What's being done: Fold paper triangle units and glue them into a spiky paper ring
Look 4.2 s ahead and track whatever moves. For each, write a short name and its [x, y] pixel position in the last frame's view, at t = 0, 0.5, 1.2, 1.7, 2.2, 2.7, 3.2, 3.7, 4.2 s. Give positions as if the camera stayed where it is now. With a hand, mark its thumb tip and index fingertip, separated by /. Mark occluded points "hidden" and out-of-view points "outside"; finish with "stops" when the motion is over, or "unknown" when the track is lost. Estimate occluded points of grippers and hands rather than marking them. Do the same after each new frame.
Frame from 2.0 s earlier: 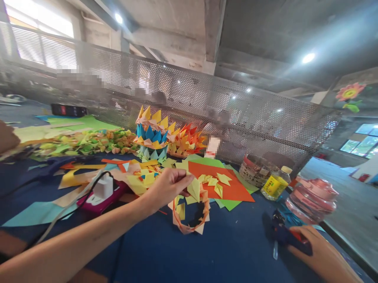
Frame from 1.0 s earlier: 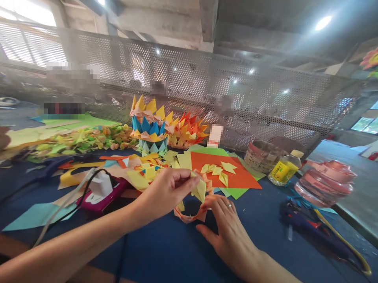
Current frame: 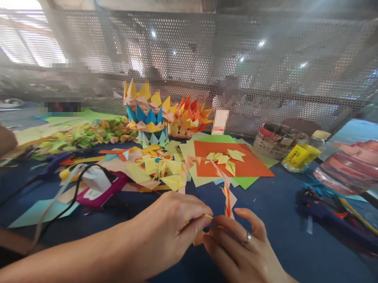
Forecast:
yellow folded paper unit: [207, 217] [204, 219] [206, 224] [207, 223] [207, 220] [206, 220] [204, 225] [204, 228] [204, 229]
left hand: [209, 217]/[207, 236] [206, 213]/[206, 229] [207, 217]/[208, 234] [208, 220]/[206, 239] [208, 221]/[212, 238] [204, 233]/[212, 220] [201, 225]/[198, 234] [198, 226]/[198, 238] [197, 229]/[198, 241]
right hand: [215, 238]/[203, 245] [208, 229]/[208, 235] [208, 225]/[213, 234] [207, 224]/[213, 233] [205, 226]/[208, 227] [206, 225]/[212, 235] [204, 227]/[210, 238] [205, 228]/[210, 239] [206, 230]/[209, 241]

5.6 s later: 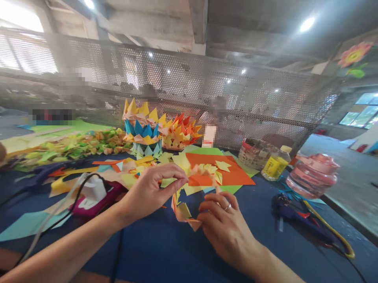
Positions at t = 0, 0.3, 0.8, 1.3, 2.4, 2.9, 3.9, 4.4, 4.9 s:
peach spiky paper ring: [196, 198] [188, 203] [188, 207] stops
yellow folded paper unit: [184, 211] [172, 212] [169, 221] [170, 222] [171, 223] [171, 224] [169, 221] stops
yellow folded paper unit: [219, 178] [219, 178] [219, 178] [219, 178] [219, 178] [219, 175] [193, 185] [172, 169] [169, 153]
left hand: [186, 180]/[191, 185] [183, 179]/[189, 184] [188, 185]/[194, 191] [189, 187]/[194, 193] [189, 190]/[194, 198] [190, 191]/[196, 198] [192, 191]/[201, 192] [179, 171]/[179, 177] [178, 163]/[177, 173]
right hand: [204, 218]/[198, 222] [189, 224]/[187, 226] [222, 179]/[222, 184] [222, 180]/[220, 181] [226, 178]/[223, 177] [227, 180]/[223, 183] [206, 197]/[197, 196] [222, 153]/[222, 155] [214, 141]/[215, 139]

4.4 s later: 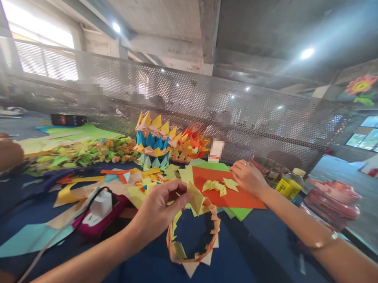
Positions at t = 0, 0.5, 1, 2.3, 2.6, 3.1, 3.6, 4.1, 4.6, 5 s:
dark blue hot glue gun: hidden hidden hidden [310, 248] [306, 247] [312, 242] [260, 201] [243, 211] [241, 217] [240, 224]
yellow folded paper unit: [196, 197] [191, 185] [191, 187] [195, 201] [200, 200] [195, 196] [199, 202] [205, 213] [206, 217] [208, 221]
left hand: [194, 194]/[193, 200] [192, 184]/[189, 193] [192, 187]/[188, 197] [199, 202]/[188, 202] [206, 199]/[191, 200] [201, 183]/[198, 188] [201, 191]/[201, 194] [208, 207]/[209, 209] [209, 219]/[216, 220] [195, 211]/[205, 222]
right hand: [232, 172]/[231, 173] [220, 156]/[222, 154] unknown

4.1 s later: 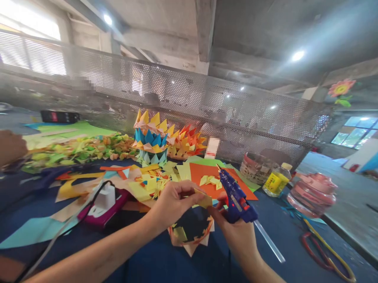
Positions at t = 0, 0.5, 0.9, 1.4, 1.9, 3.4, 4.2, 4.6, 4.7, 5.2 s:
dark blue hot glue gun: [236, 198] [235, 204] [235, 209] [236, 201] [232, 206] [232, 207] [232, 208] [234, 208] [231, 210] [244, 193]
yellow folded paper unit: [204, 200] [204, 204] [206, 206] [194, 194] [195, 198] [197, 193] [197, 194] [196, 192] [196, 192] [196, 195]
left hand: [205, 195]/[207, 198] [207, 206]/[213, 206] [195, 199]/[203, 207] [183, 188]/[191, 198] [186, 192]/[195, 202] [190, 192]/[190, 199] [189, 195]/[188, 201] [187, 194]/[188, 199] [187, 194]/[188, 199] [185, 190]/[192, 200]
right hand: [210, 204]/[216, 200] [210, 207]/[214, 207] [213, 211]/[217, 208] [226, 213]/[220, 212] [221, 215]/[220, 217] [225, 217]/[221, 211] [224, 216]/[221, 210] [226, 217]/[225, 208] [224, 218]/[221, 215] [239, 199]/[242, 200]

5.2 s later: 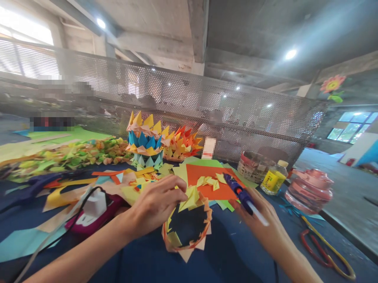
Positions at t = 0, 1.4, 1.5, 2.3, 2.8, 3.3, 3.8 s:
dark blue hot glue gun: [239, 193] [256, 238] stops
yellow folded paper unit: [190, 198] [194, 204] [195, 203] [198, 201] [197, 202] [195, 204] [191, 210]
left hand: [178, 192]/[185, 203] [194, 205]/[195, 206] [195, 206]/[196, 202] [198, 212]/[190, 217] [198, 212]/[189, 221] [198, 207]/[189, 214] [198, 212]/[197, 216]
right hand: [234, 200]/[238, 200] [199, 210]/[196, 215] [200, 211]/[198, 218] [203, 205]/[204, 213] [193, 214]/[199, 228] [194, 221]/[200, 229] [192, 225]/[196, 233]

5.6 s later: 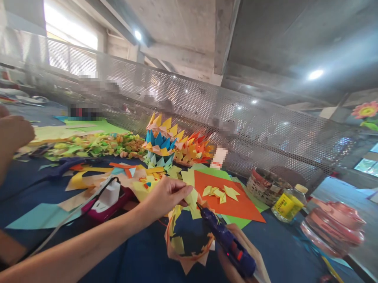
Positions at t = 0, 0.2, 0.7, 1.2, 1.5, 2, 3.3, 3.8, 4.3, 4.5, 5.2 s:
dark blue hot glue gun: [228, 241] [225, 244] [224, 244] [224, 246] [225, 245] [225, 246] [307, 266] [302, 261] [292, 260] stops
peach spiky paper ring: [190, 237] [190, 237] [190, 237] [190, 237] [190, 237] [190, 237] [190, 237] [190, 237] [190, 234] [202, 236] [203, 238]
yellow folded paper unit: [177, 245] [177, 245] [177, 245] [177, 245] [177, 245] [177, 245] [177, 245] [177, 245] [178, 251] [178, 264] hidden
yellow folded paper unit: hidden [193, 203] [193, 204] [193, 204] [192, 202] [190, 199] [191, 201] [192, 204] [196, 223] [199, 231] [202, 252]
right hand: [221, 245]/[217, 239] [220, 246]/[215, 242] [218, 245]/[217, 248] [219, 248]/[218, 252] [219, 248]/[219, 253] [220, 249]/[220, 252] [304, 272]/[306, 265] [290, 263]/[287, 243] [194, 261]/[197, 266] [201, 264]/[197, 280] [206, 268]/outside

